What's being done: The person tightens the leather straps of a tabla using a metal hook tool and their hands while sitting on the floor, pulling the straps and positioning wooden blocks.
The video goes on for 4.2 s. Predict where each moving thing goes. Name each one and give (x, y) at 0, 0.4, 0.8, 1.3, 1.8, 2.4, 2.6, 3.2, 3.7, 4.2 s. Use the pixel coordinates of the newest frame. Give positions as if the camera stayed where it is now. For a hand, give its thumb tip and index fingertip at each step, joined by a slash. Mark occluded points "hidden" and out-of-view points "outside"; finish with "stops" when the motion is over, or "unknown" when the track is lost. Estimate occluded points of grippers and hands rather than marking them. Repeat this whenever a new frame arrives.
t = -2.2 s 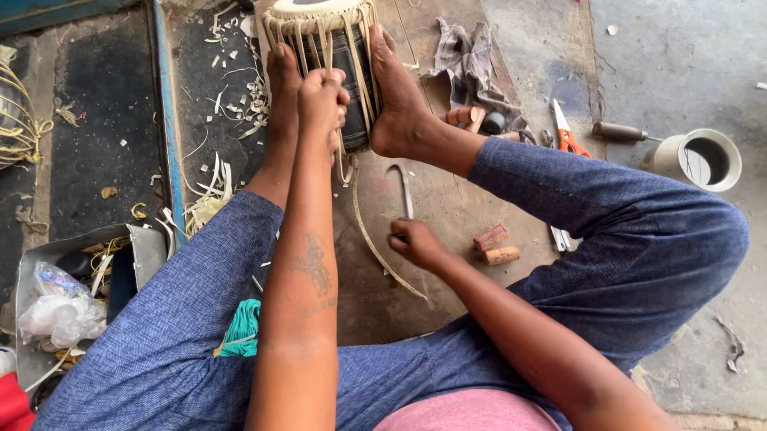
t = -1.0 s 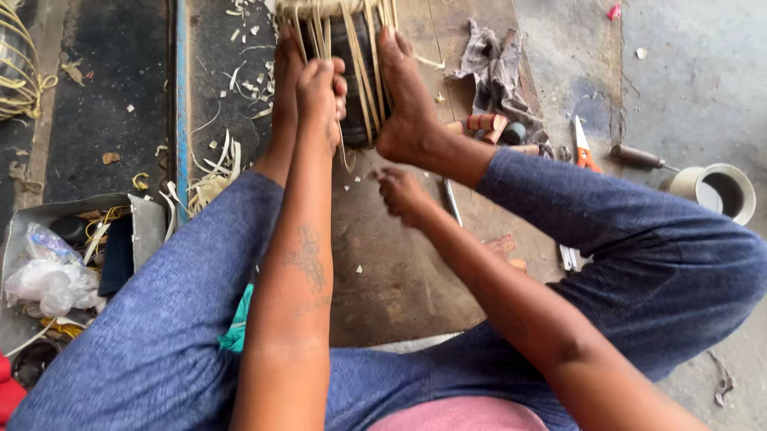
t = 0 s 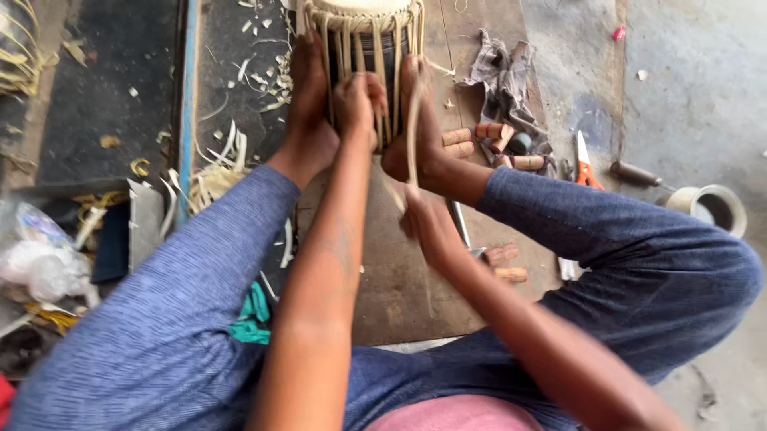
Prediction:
small tabla drum with leather lacing: (364, 57) (373, 53) (374, 34) (372, 80) (374, 61) (366, 70) (370, 65) (377, 65) (378, 67) (371, 75)
metal hook tool with hammer head: (460, 224) (460, 224) (460, 224) (460, 224) (443, 174) (531, 72) (598, 35) (452, 182) (450, 174) (445, 180)
long cream leather strap: (412, 162) (427, 184) (430, 186) (455, 157) stops
left hand: (361, 63)/(374, 69) (380, 63)/(380, 73) (379, 66)/(349, 50) (399, 111)/(359, 51) (403, 118)/(383, 48) (392, 119)/(339, 58) (404, 119)/(356, 68) (403, 121)/(378, 57) (391, 134)/(339, 60) (374, 132)/(337, 71)
right hand: (408, 192)/(410, 215) (425, 196)/(428, 230) (425, 208)/(428, 239) (448, 205)/(438, 193) (450, 182)/(458, 177) (524, 103)/(526, 92) (593, 53)/(578, 67) (455, 215)/(437, 223) (448, 221)/(431, 228) (441, 225)/(427, 231)

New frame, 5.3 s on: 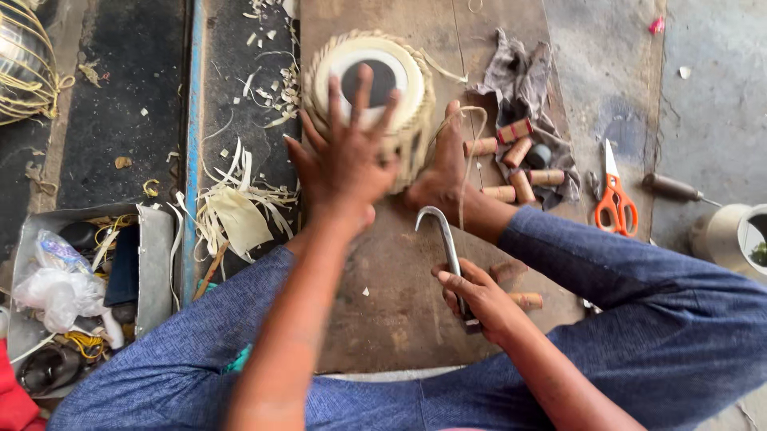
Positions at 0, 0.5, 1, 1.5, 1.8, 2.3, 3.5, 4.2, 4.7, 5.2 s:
small tabla drum with leather lacing: (369, 105) (358, 104) (362, 112) (371, 108) (368, 109) (367, 100) (383, 92) (383, 106) (368, 94) (375, 107)
metal hook tool with hammer head: (452, 257) (443, 261) (442, 265) (445, 261) (428, 239) (439, 252) (440, 247) (419, 190) (415, 201) (414, 243)
left hand: (386, 156)/(390, 89) (401, 165)/(376, 103) (370, 162)/(327, 97) (411, 163)/(392, 102) (400, 168)/(380, 105) (428, 129)/(398, 57) (384, 159)/(357, 80) (409, 150)/(400, 99) (405, 144)/(387, 80) (403, 146)/(379, 82)
right hand: (442, 276)/(435, 276) (433, 284)/(429, 281) (437, 282)/(428, 284) (440, 274)/(434, 282) (424, 255)/(431, 262) (429, 261)/(436, 272) (431, 260)/(434, 269) (406, 202)/(415, 199) (401, 227)/(418, 202) (418, 228)/(415, 259)

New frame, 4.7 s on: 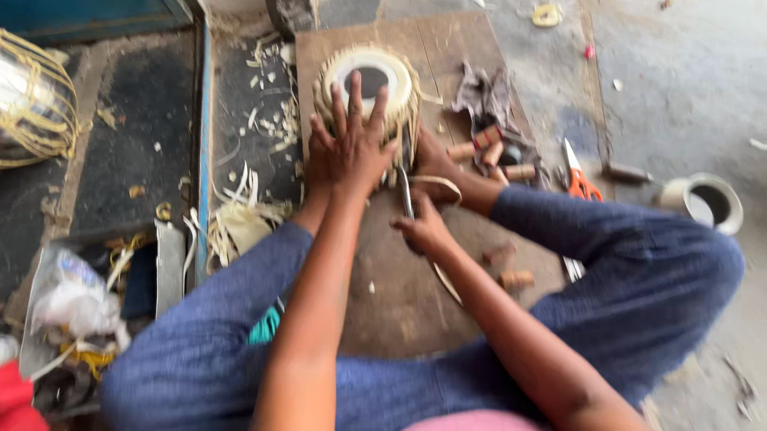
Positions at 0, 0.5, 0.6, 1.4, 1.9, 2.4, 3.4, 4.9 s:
small tabla drum with leather lacing: (366, 105) (370, 121) (371, 115) (370, 118) (369, 95) (362, 96) (370, 109) (375, 107)
metal hook tool with hammer head: (407, 201) (413, 227) (412, 222) (412, 220) (409, 190) (402, 181) (421, 218) (422, 195)
left hand: (397, 146)/(381, 91) (395, 152)/(372, 101) (399, 157)/(364, 121) (406, 162)/(352, 112) (395, 118)/(368, 63) (376, 124)/(367, 131) (400, 159)/(399, 168) (419, 91)/(392, 45)
right hand: (398, 225)/(410, 204) (413, 209)/(412, 238) (419, 203)/(414, 236) (409, 209)/(407, 237) (398, 209)/(406, 240) (375, 210)/(388, 218) (409, 216)/(417, 239) (402, 230)/(418, 247)

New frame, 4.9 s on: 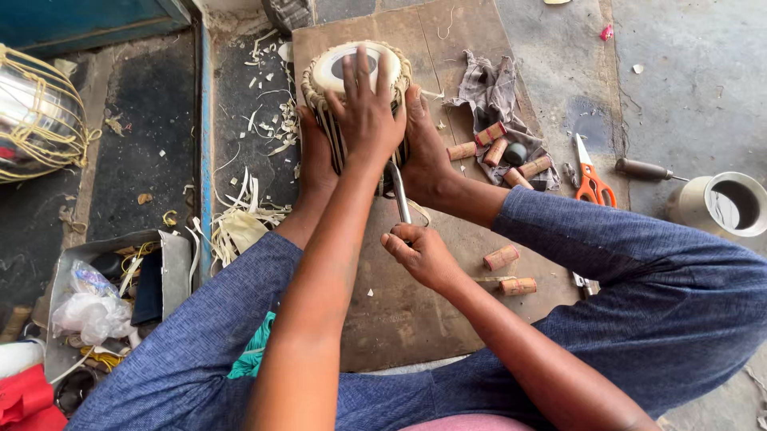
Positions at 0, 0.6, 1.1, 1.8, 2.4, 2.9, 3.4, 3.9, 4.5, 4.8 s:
metal hook tool with hammer head: (400, 200) (403, 196) (395, 203) (393, 201) (390, 216) (374, 318) (382, 363) stops
long cream leather strap: (424, 215) (424, 215) (424, 215) (424, 215) (424, 215) (424, 215) (424, 215) (408, 216) (391, 207) (396, 214)
left hand: (403, 90)/(370, 42) (380, 128)/(349, 66) (358, 85)/(302, 41) (380, 121)/(348, 62) (379, 123)/(374, 140) (375, 130)/(378, 144) (368, 132)/(375, 145) (368, 134)/(377, 145) (353, 117)/(363, 132) (342, 122)/(360, 133)
right hand: (385, 236)/(403, 254) (381, 234)/(398, 249) (378, 240)/(396, 254) (376, 242)/(395, 254) (362, 243)/(379, 248) (379, 348)/(385, 343) (411, 259)/(404, 210) (384, 159)/(375, 164) (393, 218)/(401, 246) (396, 223)/(404, 252)

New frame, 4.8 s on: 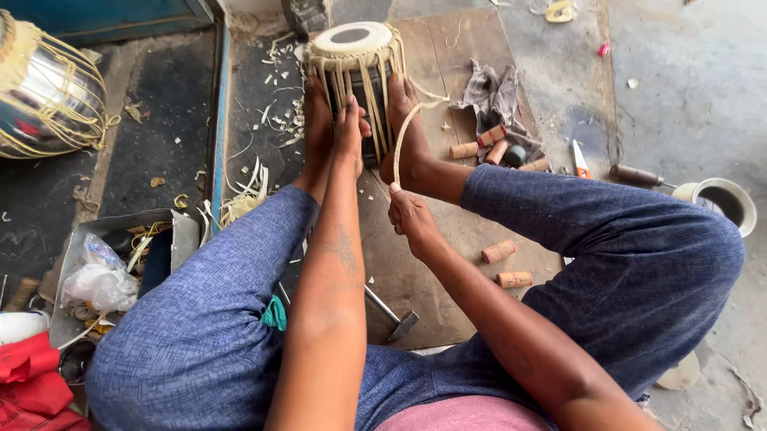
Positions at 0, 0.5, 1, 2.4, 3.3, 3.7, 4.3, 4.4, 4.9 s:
small tabla drum with leather lacing: (355, 81) (356, 74) (355, 89) (367, 72) (362, 82) (360, 81) (362, 70) (364, 74) (368, 81)
metal hook tool with hammer head: (383, 306) (383, 306) (370, 276) (362, 278) (365, 262) (369, 258) (370, 248) stops
long cream leather strap: (397, 162) (400, 160) (388, 197) stops
left hand: (348, 95)/(364, 108) (344, 94)/(340, 95) (362, 126)/(338, 77) (396, 118)/(375, 67) (377, 141)/(355, 88) (375, 122)/(334, 69) (357, 86)/(295, 45) (374, 118)/(339, 64) (383, 130)/(335, 67)
right hand: (395, 183)/(402, 210) (398, 188)/(404, 217) (412, 289)/(397, 288) (377, 314)/(377, 292) (379, 294)/(378, 280) (382, 291)/(383, 279) (382, 283)/(387, 272) stops

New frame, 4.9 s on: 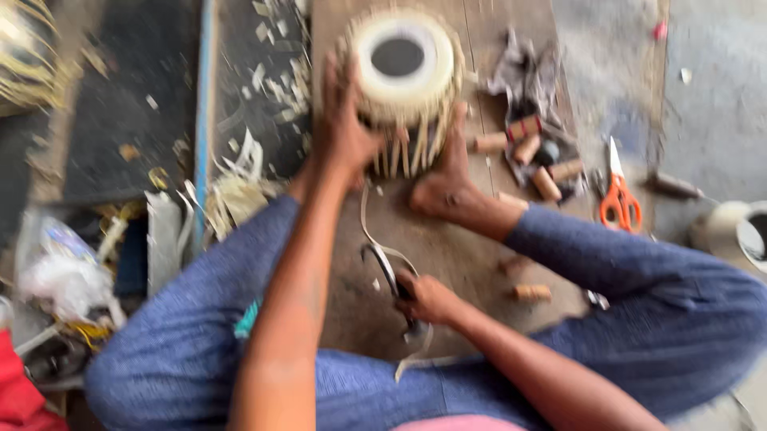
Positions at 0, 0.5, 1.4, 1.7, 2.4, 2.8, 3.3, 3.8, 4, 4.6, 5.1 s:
small tabla drum with leather lacing: (399, 84) (400, 79) (402, 84) (399, 89) (406, 70) (401, 83) (409, 73) (408, 80) (402, 64) (394, 81) (399, 66)
metal hook tool with hammer head: (391, 278) (394, 282) (401, 267) (408, 266) (388, 289) (389, 290) (389, 297) (388, 308) (385, 302) (383, 310) (430, 183)
left hand: (411, 143)/(356, 62) (425, 120)/(354, 58) (402, 121)/(343, 53) (415, 144)/(393, 78) (451, 125)/(434, 52) (414, 143)/(400, 80) (416, 112)/(365, 55) (434, 140)/(416, 74) (418, 128)/(388, 77) (425, 154)/(401, 150) (420, 125)/(409, 68)
right hand: (397, 312)/(401, 295) (397, 307)/(406, 295) (396, 282)/(406, 287) (402, 271)/(410, 278) (393, 313)/(402, 304) (392, 311)/(401, 302) (398, 322)/(402, 311) (398, 326)/(401, 313) (397, 332)/(398, 316) (395, 328)/(397, 314) (423, 207)/(436, 206)

